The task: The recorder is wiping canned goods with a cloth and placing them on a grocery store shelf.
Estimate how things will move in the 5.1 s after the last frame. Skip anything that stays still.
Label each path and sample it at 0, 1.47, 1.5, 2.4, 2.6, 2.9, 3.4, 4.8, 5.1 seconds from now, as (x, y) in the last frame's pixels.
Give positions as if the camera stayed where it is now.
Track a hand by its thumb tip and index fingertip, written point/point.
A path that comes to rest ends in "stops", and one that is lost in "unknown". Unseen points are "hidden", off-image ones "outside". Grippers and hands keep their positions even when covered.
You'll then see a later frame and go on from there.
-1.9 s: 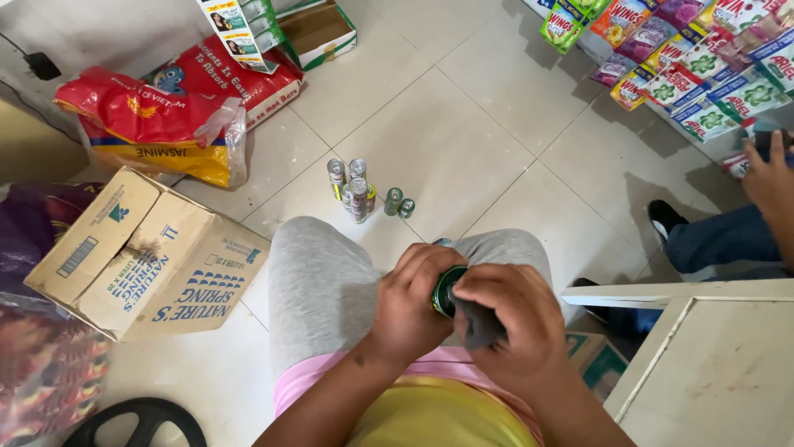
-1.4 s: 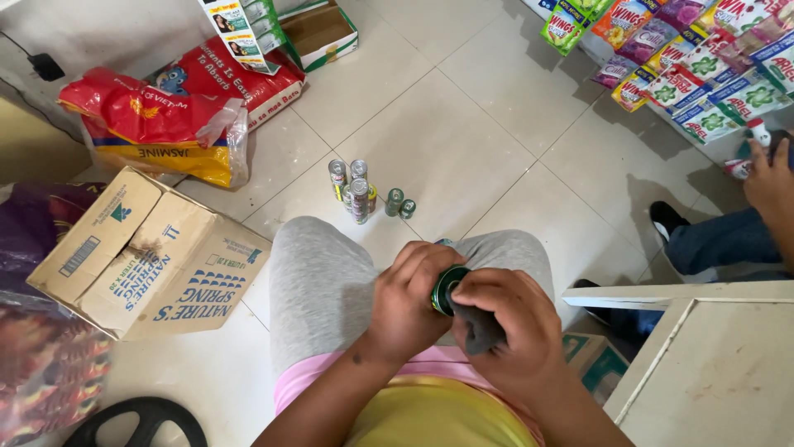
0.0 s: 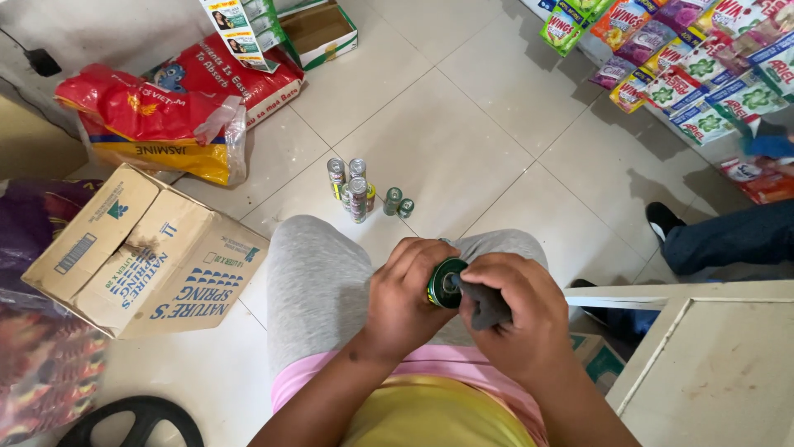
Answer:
green Mega sardines can: (444, 283) (415, 251) (418, 252) (404, 251) (400, 252) (416, 253) (394, 246) (419, 229) (415, 227)
blue, black and green striped cloth: (484, 303) (455, 288) (453, 292) (422, 309) (444, 294) (459, 292) (448, 283) (473, 290) (460, 290)
left hand: (460, 287)/(452, 255) (373, 220)/(416, 232) (376, 221)/(418, 234) (368, 220)/(406, 228) (360, 222)/(398, 222) (377, 225)/(410, 230) (353, 212)/(390, 215) (387, 211)/(420, 208) (391, 214)/(410, 210)
right hand: (464, 296)/(471, 273) (442, 274)/(454, 266) (439, 277)/(448, 268) (408, 302)/(413, 287) (429, 288)/(438, 269) (445, 275)/(450, 258) (431, 290)/(448, 258) (460, 270)/(459, 264) (453, 284)/(446, 264)

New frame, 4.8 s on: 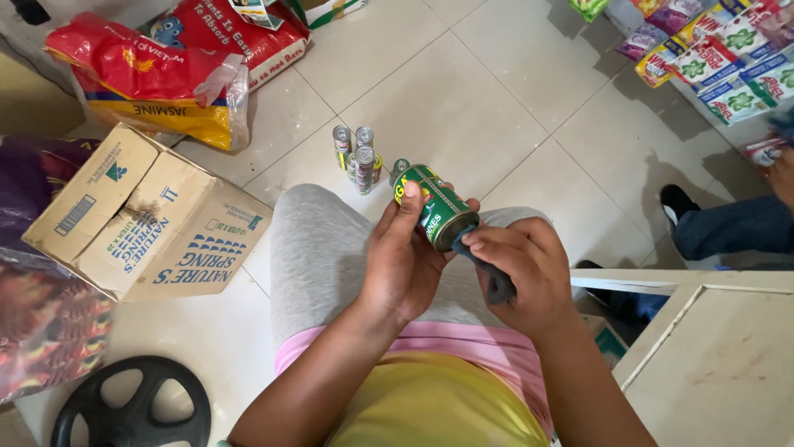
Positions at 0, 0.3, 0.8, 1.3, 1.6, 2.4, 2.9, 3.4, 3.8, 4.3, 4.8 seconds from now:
green Mega sardines can: (435, 206) (431, 204) (440, 206) (437, 204) (438, 207) (441, 221) (442, 225) (438, 227) (441, 226) (430, 223) (440, 223)
blue, black and green striped cloth: (491, 273) (477, 273) (509, 275) (501, 263) (504, 255) (514, 258) (519, 258) (511, 275) (518, 273) (514, 266) (517, 272)
left hand: (402, 185)/(437, 183) (406, 189)/(426, 185) (404, 187)/(438, 182) (405, 192)/(430, 175) (412, 198)/(427, 176) (424, 198)/(434, 199) (432, 203)/(430, 199) (428, 200)/(428, 202) (433, 204)/(424, 198) (427, 205)/(412, 191) (434, 199)/(421, 190)
right hand: (477, 251)/(479, 246) (468, 265)/(465, 245) (474, 254)/(493, 240) (475, 257)/(487, 245) (476, 247)/(494, 239) (487, 231)/(513, 220) (483, 228)/(523, 230) (477, 242)/(506, 251) stops

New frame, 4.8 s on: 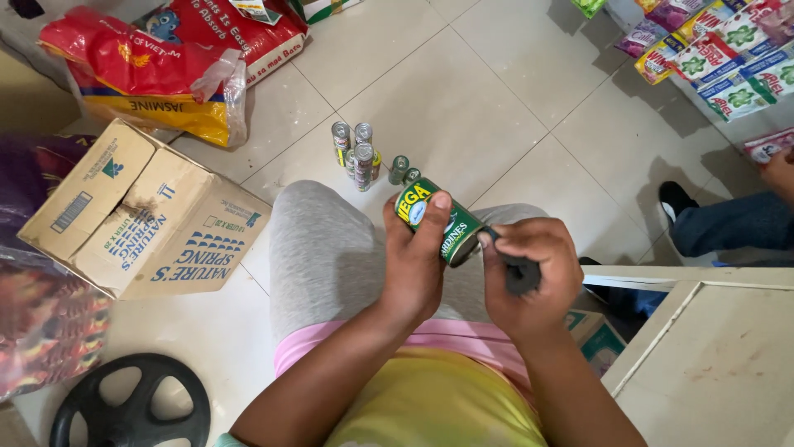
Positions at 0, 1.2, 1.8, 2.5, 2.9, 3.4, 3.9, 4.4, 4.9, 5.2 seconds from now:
green Mega sardines can: (440, 221) (454, 221) (435, 218) (451, 229) (458, 224) (459, 234) (455, 225) (448, 238) (469, 254) (447, 238)
blue, black and green striped cloth: (519, 269) (538, 268) (514, 263) (512, 280) (519, 279) (526, 296) (518, 285) (527, 292) (508, 300) (542, 302)
left hand: (435, 196)/(421, 188) (437, 197)/(463, 205) (407, 192)/(445, 204) (439, 205)/(471, 226) (430, 206)/(475, 216) (451, 218)/(476, 233) (428, 200)/(468, 220) (419, 220)/(465, 225) (454, 222)/(482, 243) (431, 206)/(463, 221)
right hand: (482, 239)/(506, 246) (496, 236)/(528, 245) (475, 240)/(505, 242) (473, 247)/(499, 256) (482, 241)/(511, 254) (485, 256)/(513, 273) (483, 251)/(513, 267) (490, 259)/(527, 272) (464, 292)/(497, 313) (492, 281)/(533, 281)

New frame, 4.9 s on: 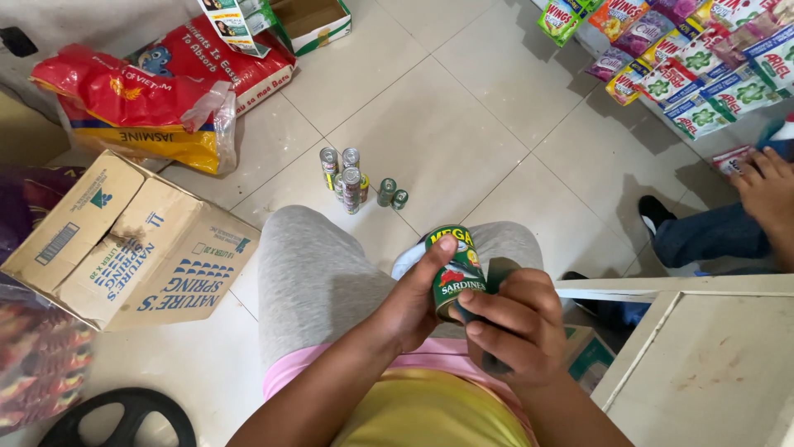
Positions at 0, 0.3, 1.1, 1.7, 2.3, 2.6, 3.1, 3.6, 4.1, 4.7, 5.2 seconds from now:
green Mega sardines can: (455, 269) (434, 255) (431, 269) (439, 280) (442, 264) (429, 255) (373, 265) (404, 239) (427, 243) (417, 250) (438, 269)
blue, black and green striped cloth: (491, 310) (524, 311) (494, 261) (503, 249) (464, 237) (467, 250) (464, 249) (472, 227) (463, 212) (449, 221) (446, 222)
left hand: (440, 239)/(468, 258) (417, 224)/(449, 237) (416, 234)/(441, 225) (443, 252)/(462, 254) (470, 272)/(460, 229) (455, 263)/(446, 239) (409, 237)/(406, 231) (445, 241)/(431, 217) (459, 237)/(450, 220) (445, 239)/(436, 230) (463, 261)/(454, 244)
right hand: (450, 305)/(481, 322) (476, 293)/(514, 291) (527, 229)/(507, 226) (543, 210)/(505, 208) (482, 259)/(487, 194) (479, 261)/(491, 194) (506, 240)/(508, 206) (498, 216)/(503, 178) (478, 232)/(492, 189) (464, 232)/(482, 198) (470, 221)/(480, 201)

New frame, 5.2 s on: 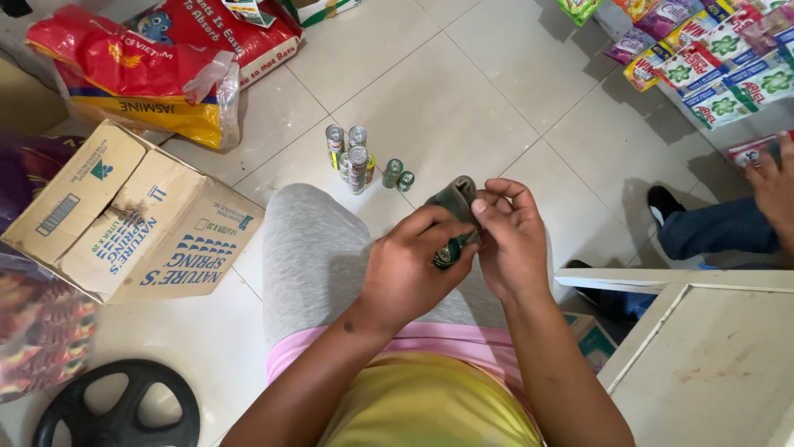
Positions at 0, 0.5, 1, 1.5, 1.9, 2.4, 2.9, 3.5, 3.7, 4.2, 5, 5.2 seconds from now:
green Mega sardines can: (447, 255) (400, 231) (402, 265) (401, 263) (391, 262) (418, 256) (407, 259) (425, 250) (424, 248) hidden hidden hidden
blue, black and green striped cloth: (457, 206) (460, 226) (475, 241) (455, 235) (451, 230) (487, 256) (445, 231) (445, 235) (463, 216) (423, 235) (434, 240) (427, 229)
left hand: (473, 248)/(465, 229) (442, 235)/(431, 201) (449, 273)/(446, 265) (441, 241)/(442, 236) (433, 229)/(438, 205) (443, 262)/(463, 241) (423, 215)/(431, 206) (421, 224)/(436, 217) (413, 216)/(432, 223) (374, 194)/(433, 195) (411, 203)/(445, 218) (413, 204)/(425, 200)
right hand: (481, 206)/(492, 185) (493, 219)/(498, 180) (499, 198)/(505, 173) (497, 199)/(458, 185) (469, 220)/(464, 175) (519, 242)/(544, 183) (484, 224)/(475, 204) (452, 223)/(459, 205) (471, 207)/(482, 187) (461, 288)/(433, 267) (473, 274)/(444, 243) (469, 270)/(457, 234)

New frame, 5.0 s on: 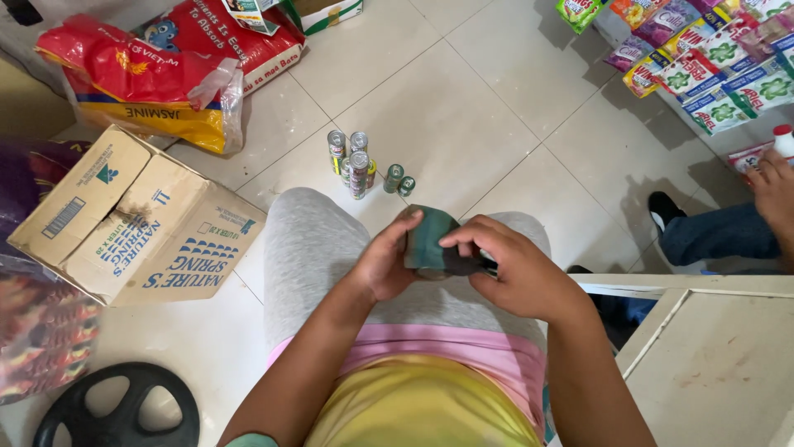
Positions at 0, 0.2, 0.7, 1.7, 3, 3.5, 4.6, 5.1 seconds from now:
green Mega sardines can: hidden hidden (435, 215) (498, 237) (475, 271) (480, 243) hidden hidden
blue, black and green striped cloth: (435, 243) (429, 232) (448, 233) (525, 236) (499, 249) (507, 237) (424, 241) (433, 255)
left hand: (413, 207)/(446, 222) (415, 208)/(427, 205) (448, 229)/(441, 189) (478, 274)/(491, 209) (468, 300)/(476, 230) (480, 295)/(480, 209) (424, 228)/(448, 213) (416, 211)/(457, 227)
right hand: (474, 277)/(446, 246) (470, 273)/(458, 237) (469, 227)/(483, 193) (513, 235)/(492, 212) (482, 267)/(460, 238) (493, 239)/(473, 210) (424, 254)/(444, 185) (450, 248)/(439, 204)

